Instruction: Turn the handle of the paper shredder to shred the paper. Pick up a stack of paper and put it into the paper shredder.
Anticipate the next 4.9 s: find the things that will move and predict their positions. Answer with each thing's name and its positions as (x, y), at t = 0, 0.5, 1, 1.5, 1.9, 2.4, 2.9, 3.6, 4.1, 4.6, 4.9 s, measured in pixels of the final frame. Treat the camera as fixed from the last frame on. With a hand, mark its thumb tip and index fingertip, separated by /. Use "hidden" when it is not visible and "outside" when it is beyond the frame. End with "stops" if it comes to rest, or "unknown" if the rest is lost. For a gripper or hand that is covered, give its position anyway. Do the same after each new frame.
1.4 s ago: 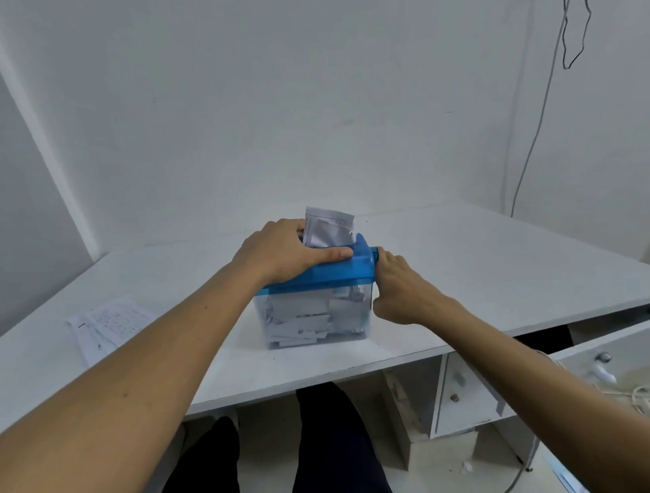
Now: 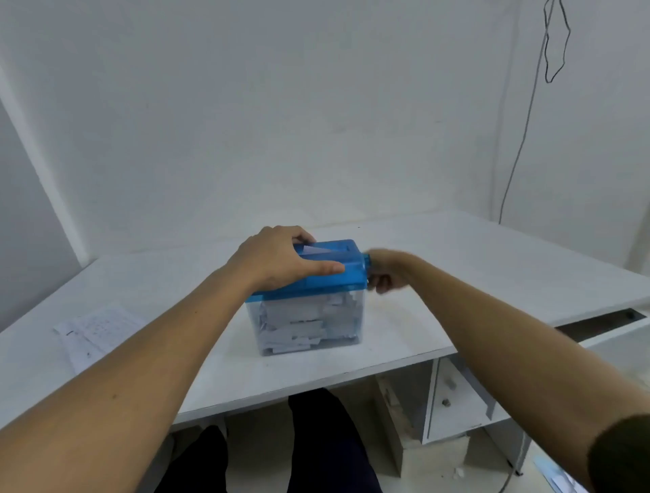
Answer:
stack of white paper slips with handwriting: (108, 326) (108, 326) (108, 326) (108, 326) (108, 326) (108, 326) (102, 331) (90, 333) (115, 275) (187, 205) (259, 202)
left hand: (345, 265)/(318, 247) (343, 263)/(315, 243) (344, 264)/(316, 242) (328, 238)/(315, 228) (196, 235)/(201, 230) (79, 344)/(64, 330) (87, 351)/(86, 335) (84, 352)/(86, 337) (96, 266)/(126, 283) (161, 183)/(183, 210) (255, 201)/(256, 195)
right hand: (363, 272)/(359, 274) (368, 279)/(387, 300) (359, 261)/(356, 268) (326, 209)/(334, 218) (248, 222)/(257, 225) (112, 313)/(139, 305) (102, 356)/(137, 326) (151, 328)/(153, 341) (137, 256)/(139, 280) (195, 196)/(197, 202) (272, 192)/(272, 210)

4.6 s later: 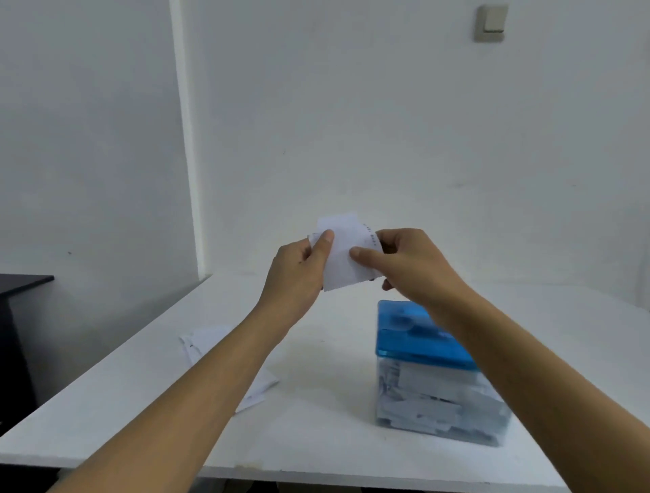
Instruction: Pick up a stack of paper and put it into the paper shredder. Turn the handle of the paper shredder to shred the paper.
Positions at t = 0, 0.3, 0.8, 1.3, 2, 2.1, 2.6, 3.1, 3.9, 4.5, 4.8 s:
clear paper shredder with blue lid: (442, 371) (442, 371) (442, 371) (442, 371) (442, 371) (442, 371) (442, 371) (442, 371) (455, 376) (457, 379) (459, 382)
stack of white paper slips with handwriting: (345, 252) (420, 260) (438, 287) (438, 286) (442, 296) (442, 295) (444, 297) (443, 305) (455, 311) (465, 313) (479, 319)
left hand: (326, 228)/(333, 255) (407, 257)/(411, 252) (421, 289)/(421, 277) (409, 294)/(410, 276) (411, 308)/(410, 308) (409, 306)/(408, 305) (429, 298)/(423, 298) (424, 302)/(421, 294) (466, 324)/(431, 298) (470, 329)/(428, 297) (488, 336)/(428, 302)
right hand: (356, 245)/(353, 251) (429, 251)/(427, 269) (438, 297)/(441, 305) (436, 299)/(437, 293) (446, 305)/(449, 308) (444, 304)/(446, 307) (446, 307)/(448, 309) (545, 381)/(506, 328) (533, 372)/(561, 379) (474, 294)/(493, 316) (499, 331)/(505, 357)

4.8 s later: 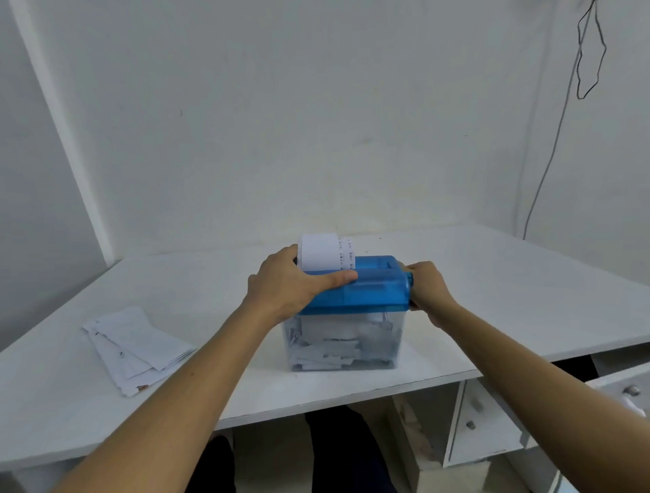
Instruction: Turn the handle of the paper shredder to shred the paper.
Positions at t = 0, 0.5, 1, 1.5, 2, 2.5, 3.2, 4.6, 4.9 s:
blue shredder crank handle: (409, 276) (413, 282) (413, 261) (407, 272) (417, 278) (411, 275) (418, 255) (393, 256) (396, 272)
stack of white paper slips with handwriting: (326, 253) (330, 235) (330, 235) (330, 235) (330, 235) (330, 235) (330, 235) hidden hidden
left hand: (359, 271)/(324, 252) (361, 261)/(316, 255) (366, 273)/(331, 258) (364, 272)/(321, 254) (357, 268)/(311, 257) (366, 273)/(317, 259) (366, 272)/(327, 258) (348, 266)/(323, 251) (348, 265)/(321, 253)
right hand: (391, 269)/(396, 290) (418, 287)/(429, 299) (410, 212)/(417, 235) (389, 276)/(395, 288) (417, 275)/(441, 303) (402, 282)/(394, 287) (415, 214)/(421, 248) (380, 229)/(382, 244) (386, 298)/(387, 304)

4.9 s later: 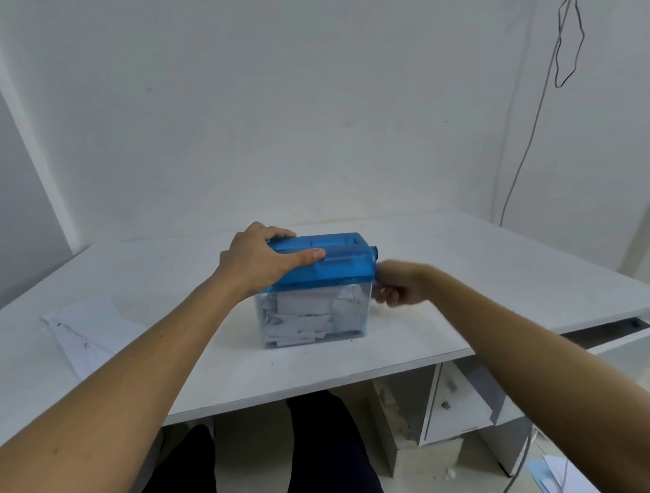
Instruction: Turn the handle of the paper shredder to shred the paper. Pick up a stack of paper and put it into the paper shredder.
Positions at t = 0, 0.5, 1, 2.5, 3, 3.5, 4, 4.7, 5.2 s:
blue shredder crank handle: (375, 256) (377, 266) (377, 289) stops
stack of white paper slips: (99, 322) (99, 322) (99, 322) (71, 328) (72, 326) (116, 315) (136, 194) (286, 201) (297, 209)
left hand: (325, 248)/(299, 237) (326, 245)/(298, 236) (316, 242)/(297, 229) (82, 348)/(82, 337) (88, 341)/(83, 338) (80, 335)/(71, 329) (156, 197)/(168, 188) (305, 234)/(287, 228) (305, 244)/(303, 240)
right hand: (365, 282)/(367, 289) (363, 257)/(359, 267) (344, 211)/(335, 213) (121, 337)/(140, 341) (108, 349)/(138, 337) (137, 297)/(150, 312) (164, 185)/(161, 204) (298, 194)/(292, 196) (307, 204)/(299, 202)

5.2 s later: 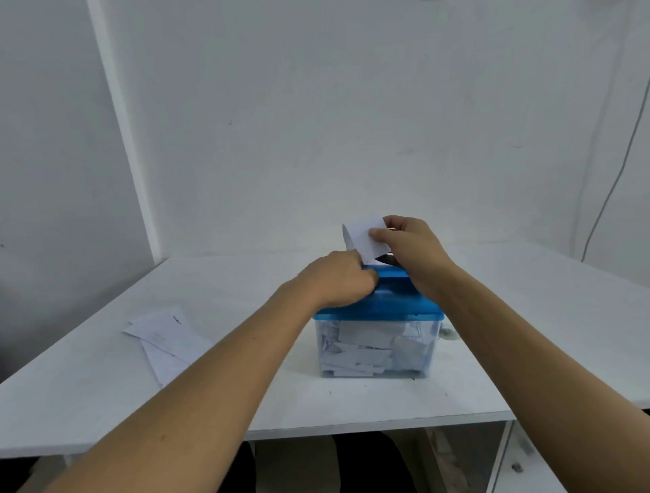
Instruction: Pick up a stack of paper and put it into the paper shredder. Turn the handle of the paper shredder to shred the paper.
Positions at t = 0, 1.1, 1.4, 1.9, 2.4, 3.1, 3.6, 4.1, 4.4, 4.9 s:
blue shredder crank handle: (445, 327) (445, 327) (445, 327) (445, 327) (445, 327) (445, 327) (443, 311) (450, 289) (441, 277) (447, 311)
stack of white paper slips: (367, 240) (359, 243) (356, 252) (354, 251) (350, 256) (351, 259) (356, 261) (361, 272) (364, 275) (429, 266)
left hand: (369, 274)/(366, 269) (338, 239)/(342, 243) (336, 251)/(341, 250) (337, 258)/(341, 255) (336, 263)/(341, 264) (344, 263)/(343, 245) (347, 265)/(347, 262) (390, 281)/(359, 272) (387, 282)/(361, 267) (395, 280)/(365, 265)
right hand: (373, 233)/(366, 231) (360, 251)/(359, 241) (357, 257)/(354, 248) (358, 259)/(357, 250) (356, 268)/(366, 265) (472, 269)/(445, 249) (427, 337)/(436, 337) (459, 305)/(490, 284) (413, 252)/(433, 263) (444, 303)/(439, 338)

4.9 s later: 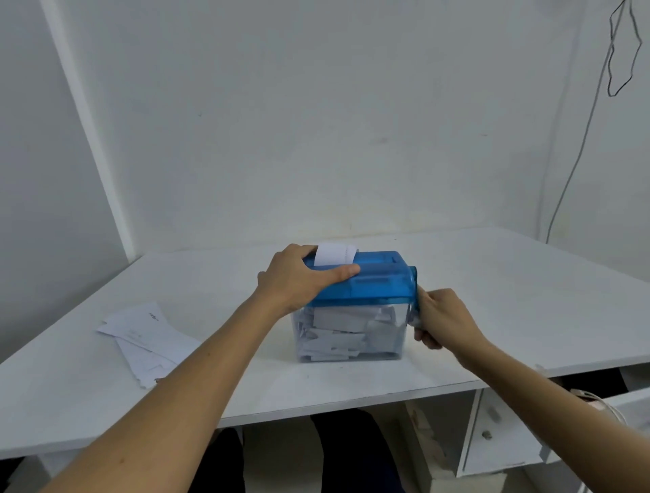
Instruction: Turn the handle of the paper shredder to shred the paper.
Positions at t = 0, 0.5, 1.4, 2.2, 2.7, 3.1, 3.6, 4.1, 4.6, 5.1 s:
blue shredder crank handle: (414, 292) (418, 260) (418, 288) (421, 279) (417, 261) (418, 278) (425, 292) (424, 259) (416, 270) (424, 285)
left hand: (362, 264)/(337, 252) (360, 267)/(335, 253) (359, 263)/(329, 253) (400, 269)/(363, 248) (401, 267)/(364, 237) (409, 277)/(366, 255) (415, 277)/(372, 259) (413, 275)/(377, 258) (411, 274)/(372, 257) (413, 275)/(373, 250)
right hand: (412, 285)/(409, 318) (412, 223)/(425, 256) (418, 308)/(432, 327) (420, 303)/(424, 292) (407, 223)/(406, 237) (407, 277)/(400, 287) (426, 295)/(432, 332) (416, 215)/(426, 247) (401, 256)/(411, 268) (424, 307)/(435, 320)

